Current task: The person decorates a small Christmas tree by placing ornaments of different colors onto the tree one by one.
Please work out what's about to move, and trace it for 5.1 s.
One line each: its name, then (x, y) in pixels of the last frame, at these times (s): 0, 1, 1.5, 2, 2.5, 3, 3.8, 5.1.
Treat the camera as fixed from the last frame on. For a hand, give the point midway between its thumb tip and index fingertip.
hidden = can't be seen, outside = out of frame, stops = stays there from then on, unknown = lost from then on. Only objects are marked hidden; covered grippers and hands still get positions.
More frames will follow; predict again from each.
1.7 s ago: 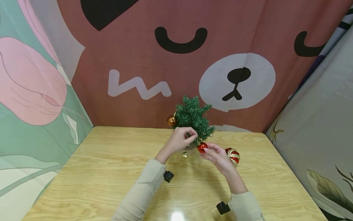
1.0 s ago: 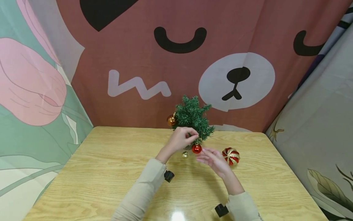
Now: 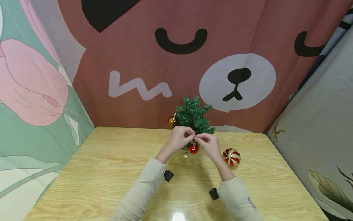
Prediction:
left hand: (197, 135) (195, 132) (194, 130) (193, 132) (194, 135) (195, 135) (196, 130) (195, 112)
right hand: (197, 138) (198, 133) (198, 131) (197, 134) (198, 136) (198, 136) (201, 139) (207, 146)

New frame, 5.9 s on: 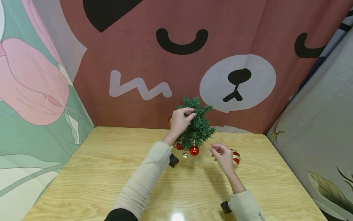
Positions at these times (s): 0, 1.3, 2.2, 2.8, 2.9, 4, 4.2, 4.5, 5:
right hand: (212, 148) (231, 152) (237, 155) stops

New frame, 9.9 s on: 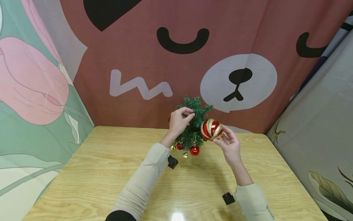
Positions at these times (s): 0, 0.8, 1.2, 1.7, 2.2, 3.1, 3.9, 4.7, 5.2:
large red and gold striped ornament: hidden hidden (206, 136) (203, 139) (201, 141) (199, 144) (199, 144) stops

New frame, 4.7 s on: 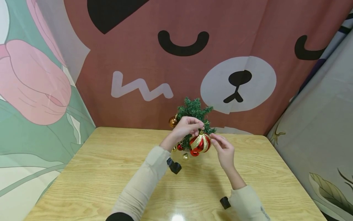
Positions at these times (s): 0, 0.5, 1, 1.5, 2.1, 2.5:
large red and gold striped ornament: (200, 142) (201, 142) (199, 139) (196, 136) (197, 131) hidden
left hand: (205, 125) (206, 124) (204, 121) (201, 117) (198, 111) unknown
right hand: (213, 137) (207, 129) (205, 124) (202, 119) (201, 113) unknown

